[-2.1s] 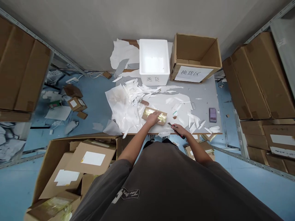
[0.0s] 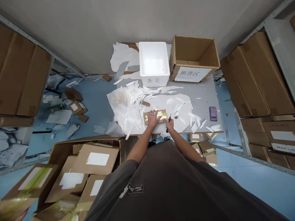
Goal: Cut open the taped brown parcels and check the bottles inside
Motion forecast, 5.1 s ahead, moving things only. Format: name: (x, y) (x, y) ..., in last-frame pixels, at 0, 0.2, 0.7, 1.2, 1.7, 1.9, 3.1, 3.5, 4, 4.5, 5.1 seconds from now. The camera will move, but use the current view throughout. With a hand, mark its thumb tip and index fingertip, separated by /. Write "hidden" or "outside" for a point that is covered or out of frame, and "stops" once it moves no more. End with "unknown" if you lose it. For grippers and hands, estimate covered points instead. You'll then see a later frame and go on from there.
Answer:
small taped brown parcel: (155, 117) (157, 117) (158, 115) (159, 116) (159, 116) (157, 116) (159, 116) (155, 116) (151, 115) (151, 113) (147, 114)
red and black utility knife: (169, 121) (168, 110) (179, 120) (183, 119) stops
green and white product box: hidden hidden hidden hidden hidden hidden (160, 117) (157, 117) (152, 113) (153, 111) (154, 110)
left hand: (159, 117)/(157, 111) (157, 121)/(154, 115) (159, 122)/(154, 115) (159, 122)/(154, 116) (153, 123)/(148, 115) (151, 124)/(149, 117) (162, 128)/(162, 127) (158, 128)/(158, 128) (155, 128)/(154, 127) (155, 127)/(154, 126) (152, 125)/(151, 125)
right hand: (162, 117)/(167, 117) (162, 110)/(167, 109) (178, 114)/(179, 117) (177, 117)/(179, 115) (161, 120)/(162, 113) (162, 120)/(163, 113) (169, 117)/(169, 113) (159, 114)/(155, 107) (152, 114)/(152, 108) (151, 121)/(157, 110) (153, 116)/(160, 105)

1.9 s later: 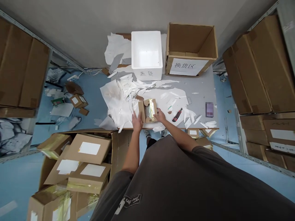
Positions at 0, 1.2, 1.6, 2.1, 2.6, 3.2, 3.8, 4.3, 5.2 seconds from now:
small taped brown parcel: (149, 111) (151, 111) (147, 111) (143, 110) (143, 108) (139, 108) stops
green and white product box: hidden (152, 112) (149, 112) (144, 108) (146, 105) (145, 104) (163, 110) (164, 113) (165, 110)
left hand: (142, 119)/(141, 112) (154, 124)/(154, 122) (150, 123)/(150, 124) (147, 122)/(146, 122) (147, 121)/(146, 121) (144, 120)/(143, 120) (158, 125)/(161, 115) (163, 116)/(164, 108) (162, 108)/(163, 104)
right hand: (154, 115)/(156, 108) (161, 112)/(161, 108) (151, 109)/(147, 101) (144, 109)/(145, 102) (144, 116)/(150, 105) (144, 110)/(151, 99) (162, 111)/(165, 107) (171, 111)/(171, 108) unknown

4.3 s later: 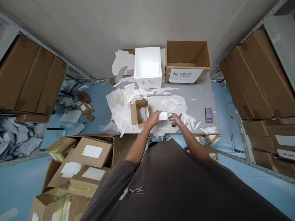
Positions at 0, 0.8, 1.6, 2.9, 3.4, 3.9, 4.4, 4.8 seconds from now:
green and white product box: (163, 117) (164, 115) (164, 117) (166, 119) (166, 118) (162, 120) (161, 124) (161, 124)
light blue bottle: hidden hidden (165, 117) (166, 117) (167, 113) (166, 106) (165, 94) (163, 89)
left hand: (162, 120)/(163, 113) (161, 113)/(162, 109) (161, 123)/(164, 112) (167, 123)/(165, 115) (167, 121)/(164, 112) (166, 117)/(158, 101) (167, 110)/(158, 91) (167, 107)/(156, 84)

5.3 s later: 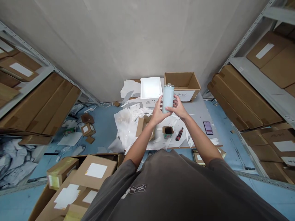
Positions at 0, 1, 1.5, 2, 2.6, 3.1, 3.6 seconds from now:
light blue bottle: (168, 99) (168, 102) (168, 102) (172, 108) (172, 124) (168, 127) (169, 129)
left hand: (172, 112)/(161, 94) (171, 116)/(162, 95) (171, 115)/(161, 95) (168, 117)/(163, 105) (170, 136)/(167, 128) (167, 126)/(165, 121) (169, 131)/(169, 124)
right hand: (167, 107)/(170, 93) (168, 112)/(171, 94) (169, 110)/(172, 93) (171, 112)/(175, 97) (169, 127)/(171, 118) (167, 131)/(169, 124) (168, 134)/(169, 127)

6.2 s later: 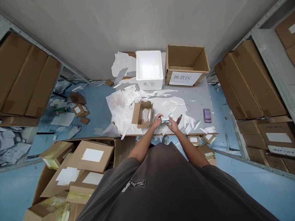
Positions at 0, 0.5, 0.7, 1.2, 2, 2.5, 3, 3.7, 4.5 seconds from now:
small taped brown parcel: (143, 114) (143, 114) (143, 114) (143, 114) (143, 114) (143, 114) (143, 114) (144, 115) (153, 117)
green and white product box: (165, 120) (166, 120) (166, 119) (165, 120) (169, 109) (176, 66) (172, 68) (172, 65) (172, 65)
left hand: (163, 119)/(164, 116) (165, 124)/(165, 120) (165, 124)/(165, 119) (164, 125)/(164, 118) (166, 112)/(162, 106) (176, 67)/(171, 62) (172, 62)/(165, 55) (140, 113)/(141, 107) (147, 131)/(149, 131)
right hand: (167, 124)/(165, 119) (168, 122)/(169, 120) (169, 122)/(168, 120) (168, 125)/(168, 120) (167, 113)/(170, 107) (176, 68)/(180, 63) (177, 64)/(180, 60) (148, 108)/(147, 100) (154, 132)/(155, 130)

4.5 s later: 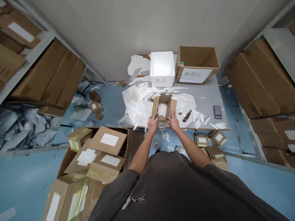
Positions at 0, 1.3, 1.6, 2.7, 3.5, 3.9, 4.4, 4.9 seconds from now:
small brown parcel with shiny tape: hidden hidden hidden (111, 164) (134, 128) (166, 108) (167, 108) (165, 103)
left hand: (159, 120)/(161, 120) (189, 130)/(189, 122) (136, 162)/(126, 156) (115, 169)/(101, 160) (131, 133)/(127, 123) (163, 116)/(164, 108) (168, 120)/(166, 111) (162, 102)/(158, 98)
right hand: (165, 122)/(166, 121) (208, 125)/(209, 116) (152, 139)/(144, 132) (120, 177)/(114, 162) (142, 141)/(135, 128) (165, 118)/(167, 108) (173, 118)/(170, 109) (168, 102)/(167, 98)

